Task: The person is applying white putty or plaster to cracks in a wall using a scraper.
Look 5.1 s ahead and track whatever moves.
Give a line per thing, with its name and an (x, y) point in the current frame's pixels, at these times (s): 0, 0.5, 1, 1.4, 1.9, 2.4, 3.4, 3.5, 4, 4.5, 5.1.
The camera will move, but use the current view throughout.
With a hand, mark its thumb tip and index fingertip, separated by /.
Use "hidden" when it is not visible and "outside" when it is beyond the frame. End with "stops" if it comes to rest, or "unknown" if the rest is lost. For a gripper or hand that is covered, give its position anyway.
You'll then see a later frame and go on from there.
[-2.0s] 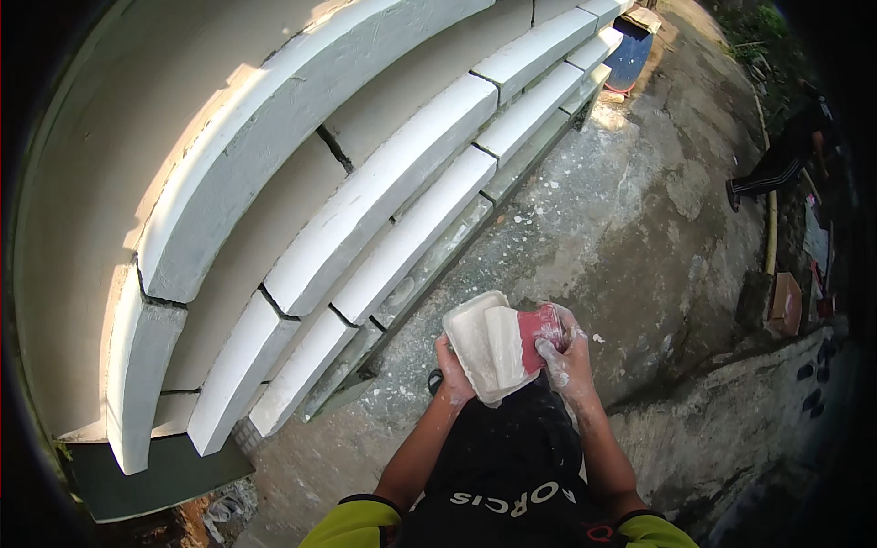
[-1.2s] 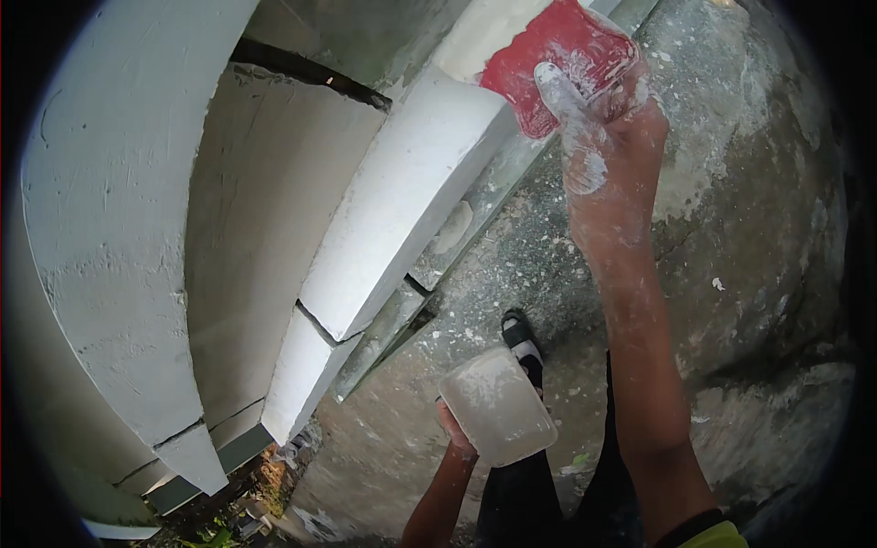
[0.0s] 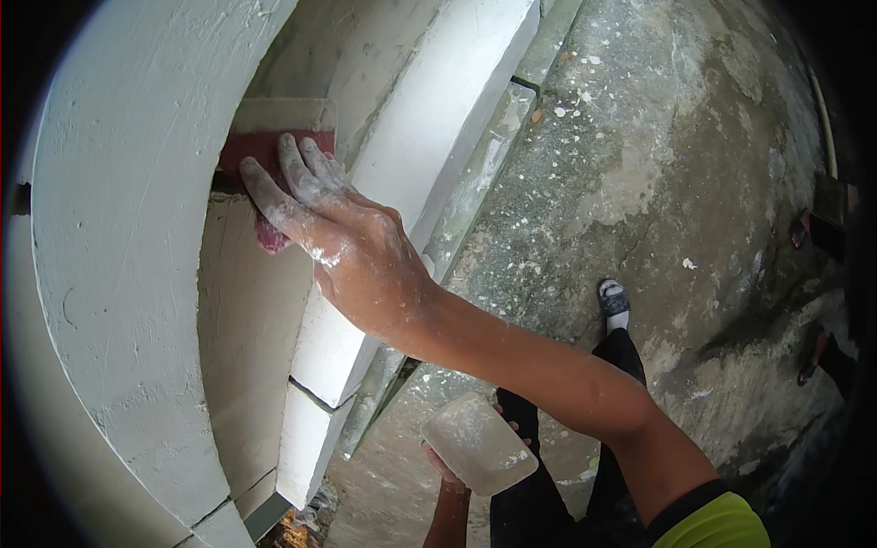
red plastic putty scraper: (278, 155) (292, 158) (298, 104) (375, 53) (457, 16) (389, 96) (312, 114) (379, 92) (402, 117) (387, 124) (384, 100)
left hand: (419, 441)/(478, 403) (426, 435)/(484, 400) (426, 439)/(483, 402) (433, 433)/(493, 396) (430, 436)/(496, 398) (435, 430)/(500, 395) (415, 438)/(479, 399) (422, 438)/(487, 401) (434, 439)/(496, 406) stops
right hand: (313, 220)/(257, 163) (337, 198)/(293, 131) (327, 171)/(301, 110) outside outside/(475, 3) (376, 117)/(396, 125) (335, 103)/(354, 148) (384, 100)/(399, 146) (382, 138)/(401, 172) (369, 144)/(380, 171) (380, 109)/(397, 155)

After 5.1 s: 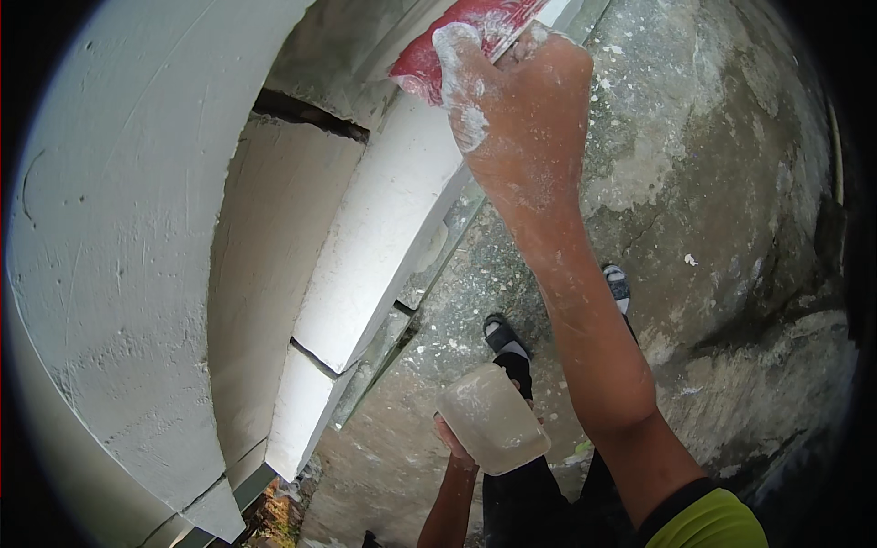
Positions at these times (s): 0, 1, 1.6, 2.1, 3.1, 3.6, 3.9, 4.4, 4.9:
red plastic putty scraper: (445, 38) (407, 47) (430, 64) (636, 246) (778, 508) hidden hidden (750, 537) hidden
plastic tub of white putty: (493, 419) (493, 419) (490, 421) (510, 419) (738, 474) (716, 541) outside (735, 529) (761, 511)
left hand: (433, 412)/(495, 380) (436, 410)/(496, 377) (433, 418)/(488, 383) (441, 420)/(503, 375) (658, 531)/(744, 430) outside/(726, 515) outside/(726, 540) outside/(730, 511) outside/(758, 495)
right hand: (441, 46)/(450, 96) (398, 75)/(411, 108) (429, 53)/(423, 115) (647, 270)/(630, 266) unknown

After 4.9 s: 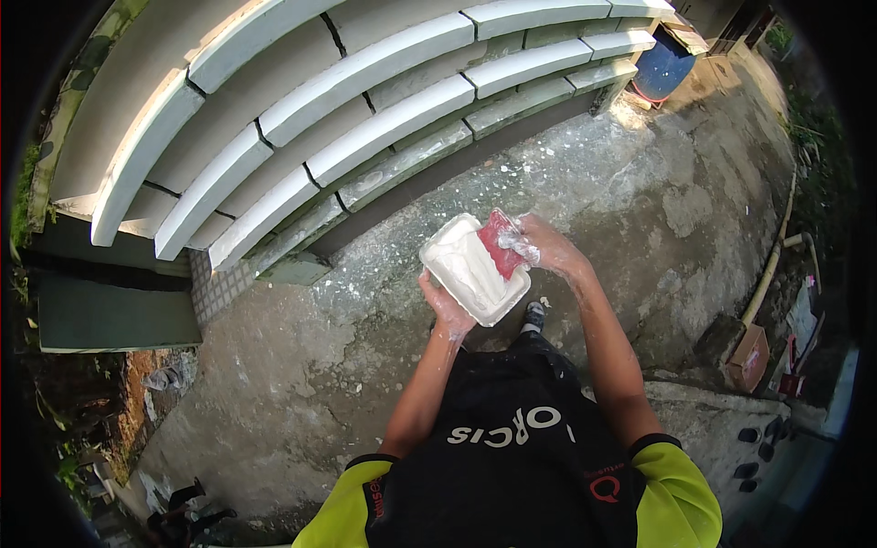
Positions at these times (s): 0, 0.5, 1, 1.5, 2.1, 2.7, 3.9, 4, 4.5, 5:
red plastic putty scraper: (495, 248) (552, 218) (521, 174) (515, 114) (480, 80) (492, 72) (493, 74) (492, 77) (477, 77) (474, 75)
plastic tub of white putty: (474, 270) (529, 238) (505, 199) (442, 169) (414, 154) (431, 150) (421, 126) (420, 126) (426, 122) (427, 119)
left hand: (421, 268)/(460, 240) (477, 239)/(511, 209) (454, 193)/(485, 174) (395, 150)/(433, 147) (378, 147)/(407, 136) (394, 145)/(418, 134) (385, 113)/(417, 110) (385, 114)/(416, 110) (398, 109)/(423, 105) (403, 106)/(424, 103)
right hand: (499, 244)/(506, 245) (560, 213)/(555, 213) (528, 171)/(525, 176) (525, 119)/(523, 116) (473, 71)/(474, 73) (488, 66)/(489, 65) (486, 72)/(487, 75) (488, 77)/(489, 81) (473, 77)/(473, 80) (470, 75)/(472, 78)

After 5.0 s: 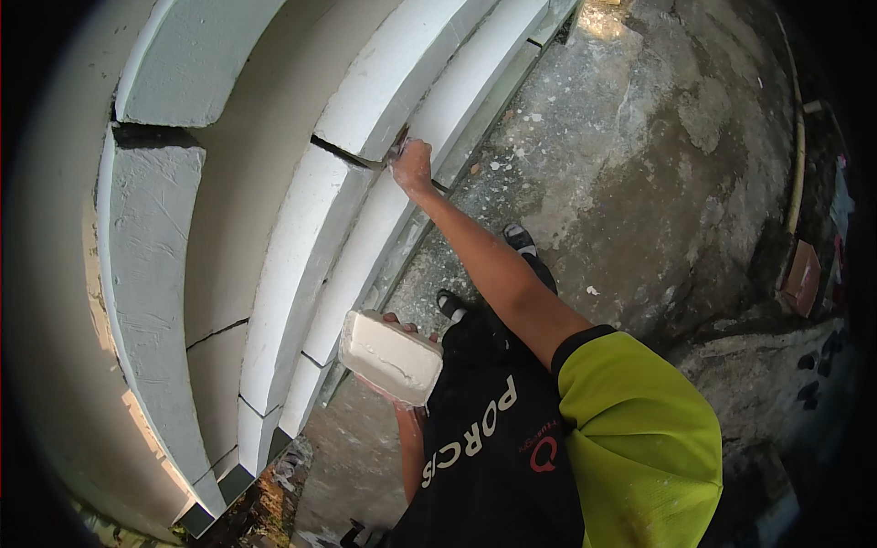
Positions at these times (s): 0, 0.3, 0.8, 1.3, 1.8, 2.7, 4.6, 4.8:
red plastic putty scraper: (397, 147) (395, 151) (424, 120) (407, 109) (404, 113) (430, 97) (536, 397) (528, 376)
plastic tub of white putty: (391, 358) (386, 366) (390, 362) (396, 358) (396, 362) (396, 354) (527, 380) (519, 375)
left hand: (355, 366)/(371, 322) (352, 377)/(364, 332) (351, 371)/(369, 328) (363, 361)/(381, 320) (365, 369)/(382, 326) (365, 359)/(377, 318) (475, 406)/(499, 359) (468, 404)/(486, 353)
right hand: (392, 151)/(397, 153) (389, 156)/(392, 163) (419, 127)/(419, 123) (402, 105)/(406, 108) (396, 106)/(392, 105) (424, 96)/(423, 96) (543, 398)/(524, 369) (538, 374)/(516, 345)

